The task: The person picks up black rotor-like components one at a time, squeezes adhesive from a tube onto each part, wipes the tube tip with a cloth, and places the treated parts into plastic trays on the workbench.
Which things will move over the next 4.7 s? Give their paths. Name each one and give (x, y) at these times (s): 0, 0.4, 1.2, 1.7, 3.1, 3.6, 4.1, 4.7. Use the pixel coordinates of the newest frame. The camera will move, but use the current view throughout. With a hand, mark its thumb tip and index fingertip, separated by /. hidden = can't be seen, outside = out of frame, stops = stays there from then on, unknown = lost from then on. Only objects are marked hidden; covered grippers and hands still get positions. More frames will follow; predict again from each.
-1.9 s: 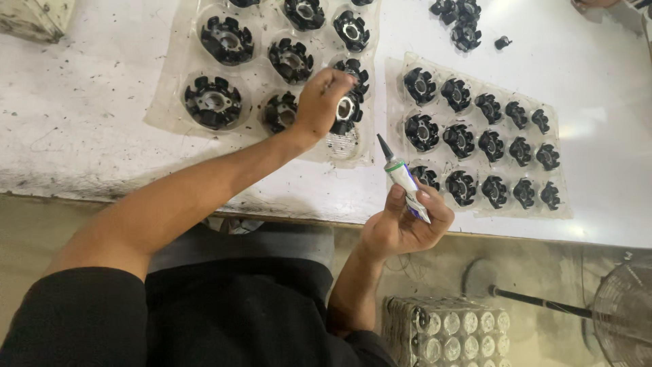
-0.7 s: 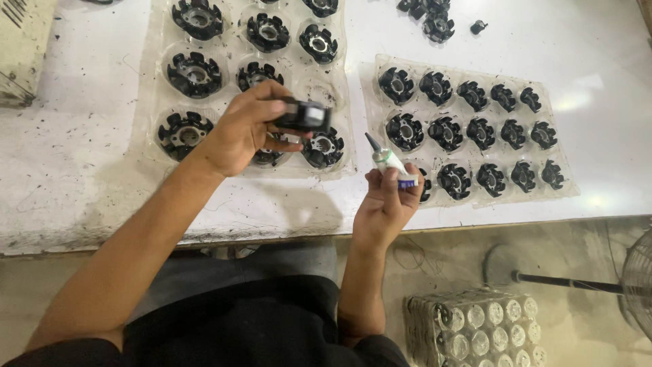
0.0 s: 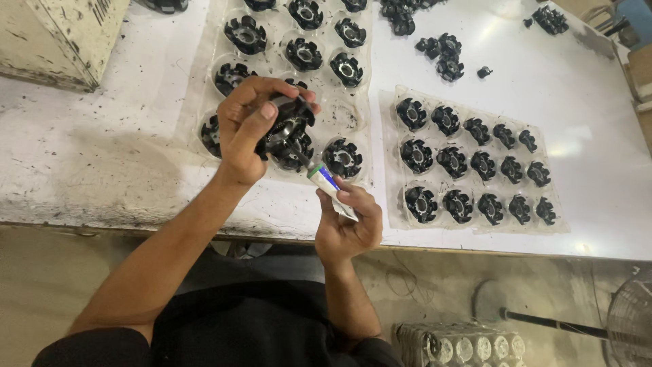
white and blue adhesive tube: (328, 185) (319, 186) (297, 154) (299, 152) (396, 181) (395, 188) (374, 183) (374, 182)
black rotor with metal hub: (284, 122) (282, 123) (251, 101) (244, 118) (316, 114) (346, 111) stops
black rotor with metal hub: (246, 35) (246, 35) (246, 35) (246, 35) (246, 35) (246, 35) (258, 35) (260, 30)
left hand: (272, 108)/(290, 95) (277, 120)/(294, 103) (225, 73)/(251, 64) (212, 98)/(243, 93) (308, 85)/(320, 96) (344, 90)/(345, 88) (280, 45)/(249, 25) (271, 28)/(249, 21)
right hand: (320, 190)/(346, 194) (316, 186)/(330, 196) (306, 163)/(309, 165) (297, 155)/(316, 161) (391, 183)/(411, 188) (392, 191)/(409, 196) (370, 187)/(389, 191) (370, 188)/(389, 190)

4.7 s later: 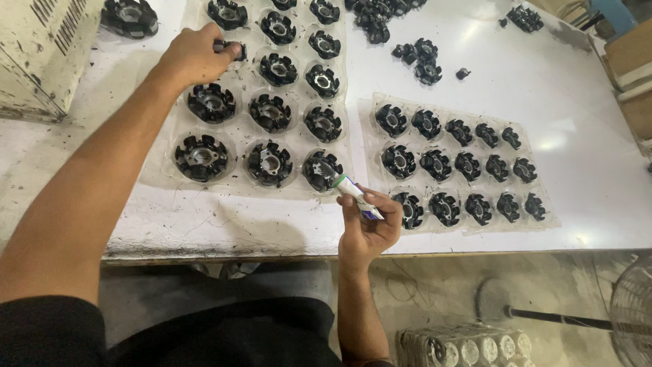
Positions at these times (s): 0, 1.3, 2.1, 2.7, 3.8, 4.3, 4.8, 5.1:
white and blue adhesive tube: (352, 193) (276, 180) (282, 182) (287, 183) (308, 160) (312, 147) (305, 160) (309, 157)
black rotor with metal hub: (226, 49) (194, 132) (197, 133) (211, 141) (206, 100) (226, 52) (218, 52) (218, 52)
black rotor with metal hub: (227, 12) (227, 12) (227, 12) (227, 12) (227, 12) (227, 12) (233, 10) outside
left hand: (241, 46)/(220, 41) (221, 121)/(238, 95) (219, 114)/(239, 94) (186, 112)/(225, 105) (178, 75)/(213, 72) (235, 30)/(234, 28) (245, 22)/(227, 11) (251, 1)/(234, 3)
right hand: (349, 199)/(368, 200) (283, 186)/(291, 192) (294, 190)/(294, 197) (286, 183)/(303, 196) (303, 164)/(321, 168) (311, 153)/(324, 152) (304, 165)/(315, 163) (305, 162)/(320, 162)

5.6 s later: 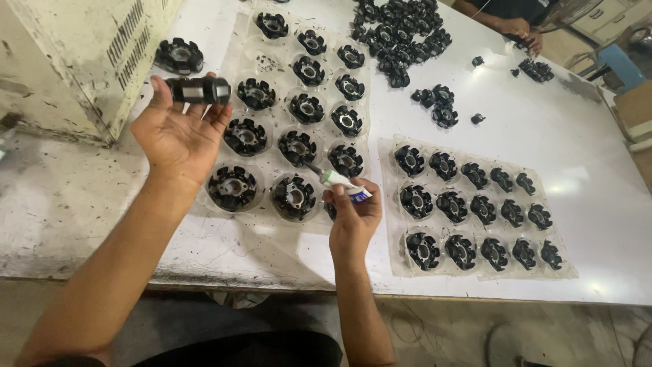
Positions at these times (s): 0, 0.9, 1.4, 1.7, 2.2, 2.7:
white and blue adhesive tube: (343, 185) (302, 211) (303, 212) (304, 212) (310, 216) (303, 216)
black rotor with metal hub: (199, 90) (221, 180) (230, 181) (228, 180) (234, 181) (232, 184)
left hand: (153, 78)/(187, 73) (239, 152)/(263, 125) (252, 150)/(270, 127) (245, 147)/(267, 124) (217, 144)/(251, 135) (213, 147)/(248, 144)
right hand: (340, 190)/(353, 183) (299, 212)/(317, 222) (306, 212)/(314, 225) (308, 214)/(317, 226) (306, 214)/(326, 231) (303, 212)/(316, 230)

